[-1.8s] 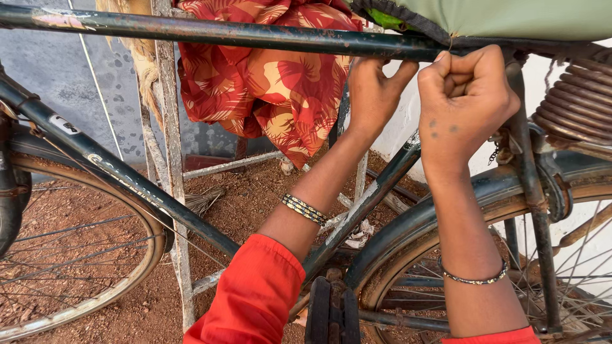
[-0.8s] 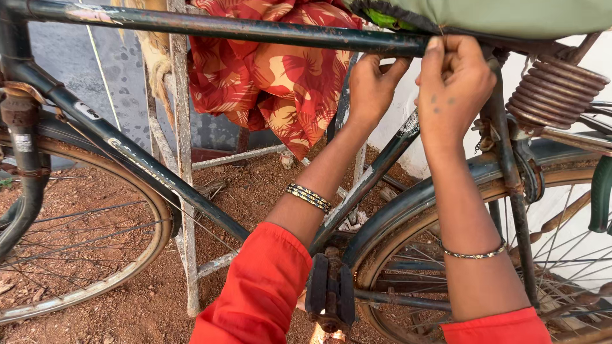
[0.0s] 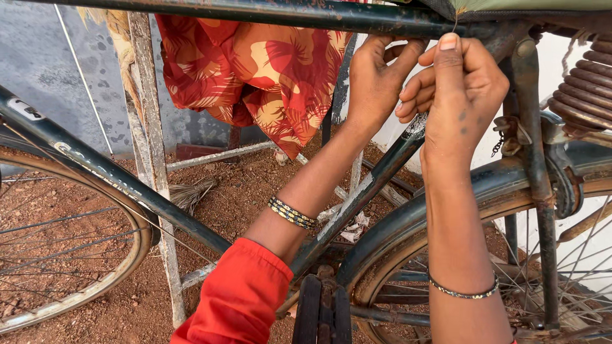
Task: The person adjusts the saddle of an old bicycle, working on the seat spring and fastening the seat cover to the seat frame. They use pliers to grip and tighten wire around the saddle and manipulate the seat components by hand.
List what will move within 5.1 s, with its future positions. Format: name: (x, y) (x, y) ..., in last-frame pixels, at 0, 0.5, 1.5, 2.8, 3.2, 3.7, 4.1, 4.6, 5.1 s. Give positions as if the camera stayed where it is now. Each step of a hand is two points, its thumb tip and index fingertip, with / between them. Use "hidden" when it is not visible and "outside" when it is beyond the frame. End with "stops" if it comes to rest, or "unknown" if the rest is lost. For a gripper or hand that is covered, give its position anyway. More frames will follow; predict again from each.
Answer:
thin metal wire: (455, 23) (461, 11) (471, 3) (459, 3) (452, 13) (452, 13) (452, 13) hidden hidden
olive green seat cover: (512, 5) (512, 5) (512, 5) (512, 5) (512, 5) outside outside outside outside
left hand: (420, 41)/(420, 33) (422, 42)/(414, 35) (397, 10)/(404, 23) (401, 8)/outside (399, 67)/(388, 87) outside outside (424, 10)/outside (410, 1)/outside
right hand: (450, 37)/(423, 65) (459, 25)/(438, 62) (468, 29)/(473, 26) (431, 39)/(441, 16) (431, 37)/(450, 31) (515, 39)/(521, 1) (512, 3)/outside (493, 15)/outside (483, 24)/outside

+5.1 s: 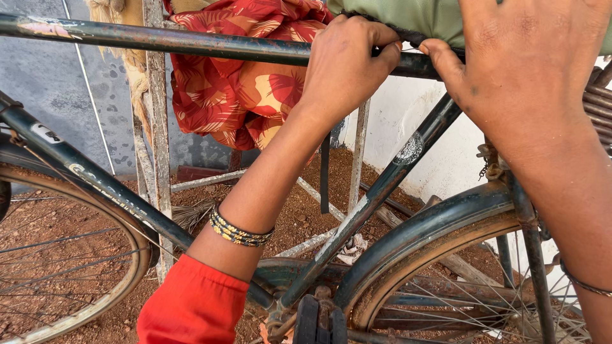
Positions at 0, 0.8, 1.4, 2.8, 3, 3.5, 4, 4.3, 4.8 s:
olive green seat cover: (445, 17) (451, 27) (482, 22) hidden hidden hidden hidden hidden (610, 45)
left hand: (396, 46)/(394, 44) (406, 35)/(390, 42) (404, 38)/(388, 42) (400, 68)/(399, 44) (398, 90)/(396, 46) (476, 194)/(447, 113) (596, 315)/(605, 237) (581, 262)/(589, 199) (490, 197)/(501, 158)
right hand: (459, 67)/(478, 33) (452, 56)/(471, 33) (440, 58)/(470, 18) (487, 94)/(500, 67) (593, 193)/(609, 147) outside outside outside outside

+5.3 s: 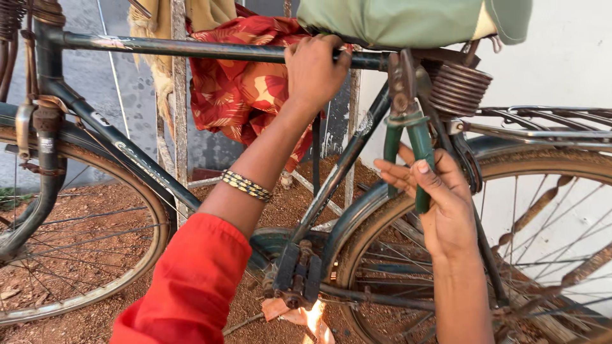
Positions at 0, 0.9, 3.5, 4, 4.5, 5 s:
green-handled pliers: (406, 122) (345, 95) (385, 96) (392, 94) (371, 100) (378, 85)
olive green seat cover: (411, 19) (410, 34) (422, 44) (419, 43) (407, 38) (394, 34)
left hand: (348, 49)/(340, 44) (326, 62)/(348, 45) (349, 55)/(352, 49) (341, 55)/(348, 43) unknown
right hand: (423, 164)/(415, 161) (376, 118)/(356, 129) (404, 111)/(406, 119) (415, 117)/(409, 113) (394, 116)/(389, 113) (389, 102)/(398, 109)

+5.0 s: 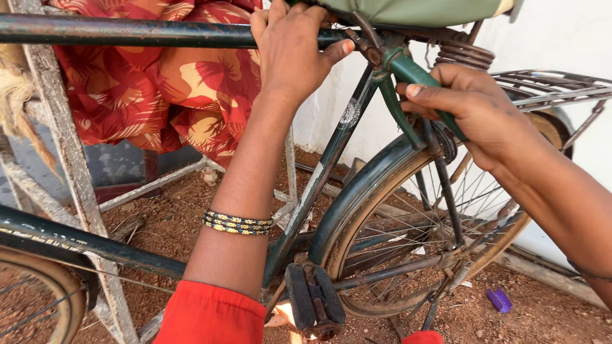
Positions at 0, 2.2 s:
green-handled pliers: (397, 72) (406, 38)
right hand: (411, 89)/(414, 95) (406, 48)/(412, 50)

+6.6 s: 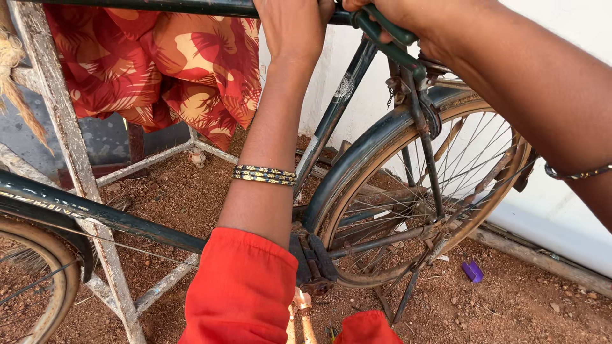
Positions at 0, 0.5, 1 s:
right hand: (346, 0)/(354, 20) (347, 6)/(362, 36) (356, 50)/(364, 58)

